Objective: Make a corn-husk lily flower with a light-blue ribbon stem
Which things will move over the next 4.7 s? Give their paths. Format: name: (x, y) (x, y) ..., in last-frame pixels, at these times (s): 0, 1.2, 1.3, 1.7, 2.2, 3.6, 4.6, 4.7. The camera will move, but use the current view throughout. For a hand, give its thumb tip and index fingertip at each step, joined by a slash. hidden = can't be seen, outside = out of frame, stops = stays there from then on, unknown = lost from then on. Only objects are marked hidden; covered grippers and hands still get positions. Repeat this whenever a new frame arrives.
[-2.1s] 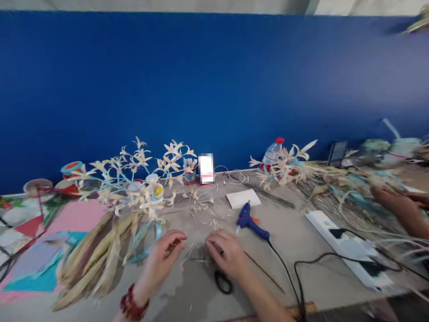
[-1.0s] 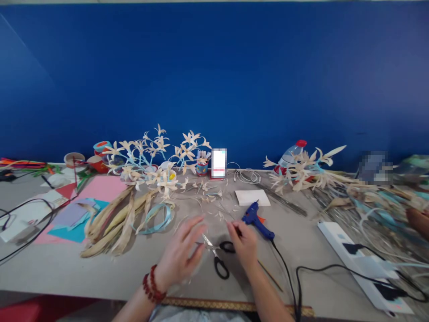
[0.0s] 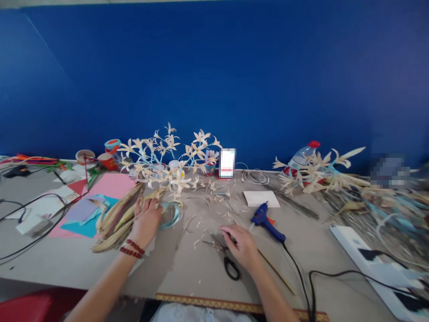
pale corn husk strip: hidden (143, 203) (135, 207) (150, 213) (169, 234) (217, 233) (214, 231) (214, 231)
light-blue ribbon coil: (171, 215) (165, 216) (160, 216) (168, 213) (174, 219) stops
left hand: (160, 213)/(164, 213) (136, 203)/(136, 206) (133, 203)/(134, 206) (148, 212)/(147, 214) (169, 227)/(167, 232) (214, 239)/(212, 241) (210, 240)/(210, 244) (210, 240)/(210, 244)
right hand: (225, 232)/(219, 230) (222, 235)/(216, 232) (222, 235)/(215, 232) (222, 235)/(215, 233) (185, 239)/(180, 225) (219, 238)/(221, 241) (215, 244)/(219, 245) (215, 244)/(218, 245)

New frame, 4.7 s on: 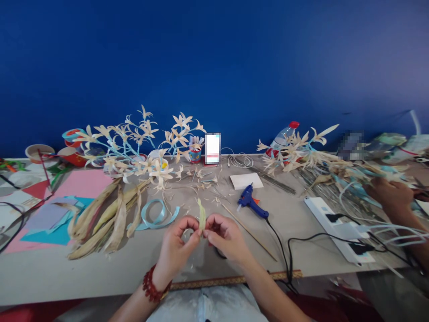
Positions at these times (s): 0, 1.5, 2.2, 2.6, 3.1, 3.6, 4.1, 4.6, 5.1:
pale corn husk strip: (202, 220) (212, 231) (205, 226) (202, 226) (202, 230) (201, 231) (201, 231) (201, 236) (198, 233)
left hand: (199, 229)/(199, 233) (191, 225)/(194, 227) (200, 219)/(200, 223) (198, 221)/(196, 225) (196, 225)/(193, 231) (197, 228)/(194, 233) (196, 229)/(194, 234) (188, 231)/(194, 232) (191, 226)/(190, 233)
right hand: (204, 233)/(207, 233) (214, 242)/(218, 241) (210, 229)/(213, 239) (203, 235)/(206, 234) (208, 227)/(211, 245) (203, 229)/(206, 244) (202, 229)/(204, 242) (203, 229)/(209, 249) (202, 240)/(206, 241)

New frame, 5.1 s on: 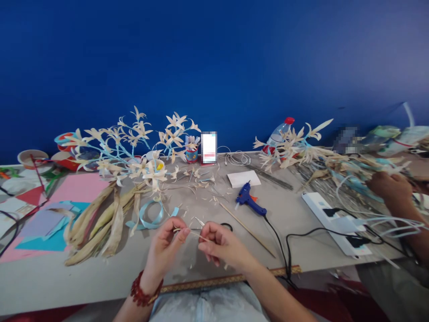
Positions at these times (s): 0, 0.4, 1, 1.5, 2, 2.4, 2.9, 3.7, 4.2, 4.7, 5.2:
pale corn husk strip: (194, 233) (196, 232) (189, 242) (193, 239) (215, 242) (203, 241) (201, 242) (201, 239) (201, 236) (200, 234) (198, 241)
left hand: (187, 227)/(186, 234) (176, 230)/(177, 232) (178, 244)/(180, 246) (169, 243)/(171, 245) (202, 244)/(201, 251) (199, 247)/(196, 252) (190, 244)/(187, 248) (186, 241)/(182, 247) (182, 238)/(178, 247) (184, 235)/(181, 245) (189, 241)/(188, 247)
right hand: (199, 240)/(203, 241) (210, 226)/(213, 252) (198, 252)/(195, 222) (219, 233)/(212, 237) (217, 236)/(207, 238) (211, 239)/(204, 228) (212, 240)/(217, 249) (215, 232)/(219, 245) (222, 224)/(234, 243) (227, 231)/(224, 222) (205, 232)/(212, 243)

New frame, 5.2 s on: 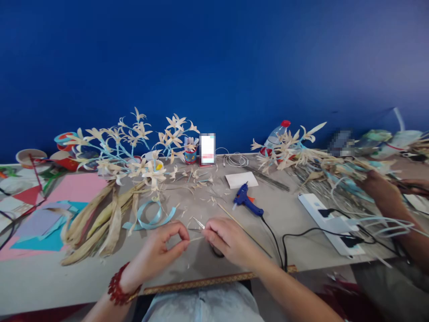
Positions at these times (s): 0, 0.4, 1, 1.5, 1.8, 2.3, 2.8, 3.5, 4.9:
pale corn husk strip: (196, 239) (199, 234) (199, 233) (196, 234) (199, 230) (201, 233) (202, 234) (204, 232) (208, 233)
left hand: (188, 239)/(186, 245) (185, 235)/(187, 240) (196, 231)/(194, 236) (200, 223)/(198, 230) (201, 226)/(197, 233) (200, 232)/(199, 237) (201, 233)/(201, 241) (200, 234)/(201, 242) (196, 237)/(199, 241)
right hand: (204, 230)/(210, 242) (212, 218)/(212, 244) (200, 233)/(202, 237) (201, 225)/(205, 228) (201, 229)/(202, 225) (203, 232)/(204, 233) (203, 232)/(206, 236) (206, 232)/(208, 236) (209, 240)/(208, 229)

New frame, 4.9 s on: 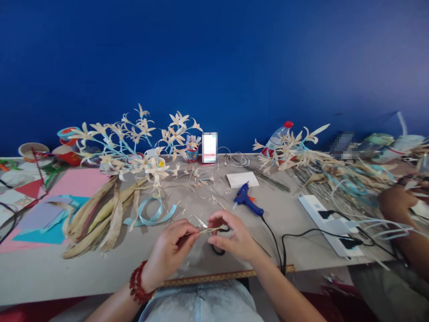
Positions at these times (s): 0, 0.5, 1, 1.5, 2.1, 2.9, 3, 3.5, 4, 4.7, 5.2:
pale corn husk strip: (208, 231) (204, 234) (202, 241) (197, 245) (194, 257) (205, 235) (203, 233) (197, 225) (194, 208) (190, 208) (195, 210)
left hand: (197, 234)/(200, 238) (197, 233)/(199, 240) (187, 242)/(195, 240) (181, 246)/(188, 253) (175, 253)/(178, 264) (170, 219)/(187, 212) (179, 216)/(190, 223) (191, 211)/(193, 219) (187, 211)/(192, 207) (189, 207)/(189, 207) (188, 206)/(188, 209)
right hand: (209, 237)/(208, 227) (207, 231)/(211, 238) (210, 229)/(225, 252) (207, 240)/(223, 263) (209, 243)/(226, 273) (204, 225)/(212, 241) (203, 224)/(212, 239) (200, 214)/(196, 213) (197, 204)/(199, 211) (194, 213)/(191, 212) (199, 208)/(201, 203)

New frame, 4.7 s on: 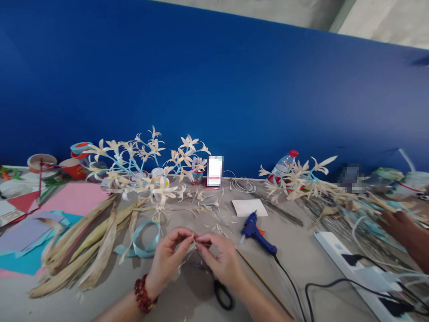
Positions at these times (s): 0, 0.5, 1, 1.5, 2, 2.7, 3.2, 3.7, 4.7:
right hand: (198, 245)/(194, 243) (205, 239)/(206, 233) (202, 242)/(200, 241) (203, 246)/(196, 234) (203, 247)/(198, 234) (201, 246)/(197, 241) (203, 245)/(197, 244) (202, 247)/(192, 247) (202, 245)/(197, 247)

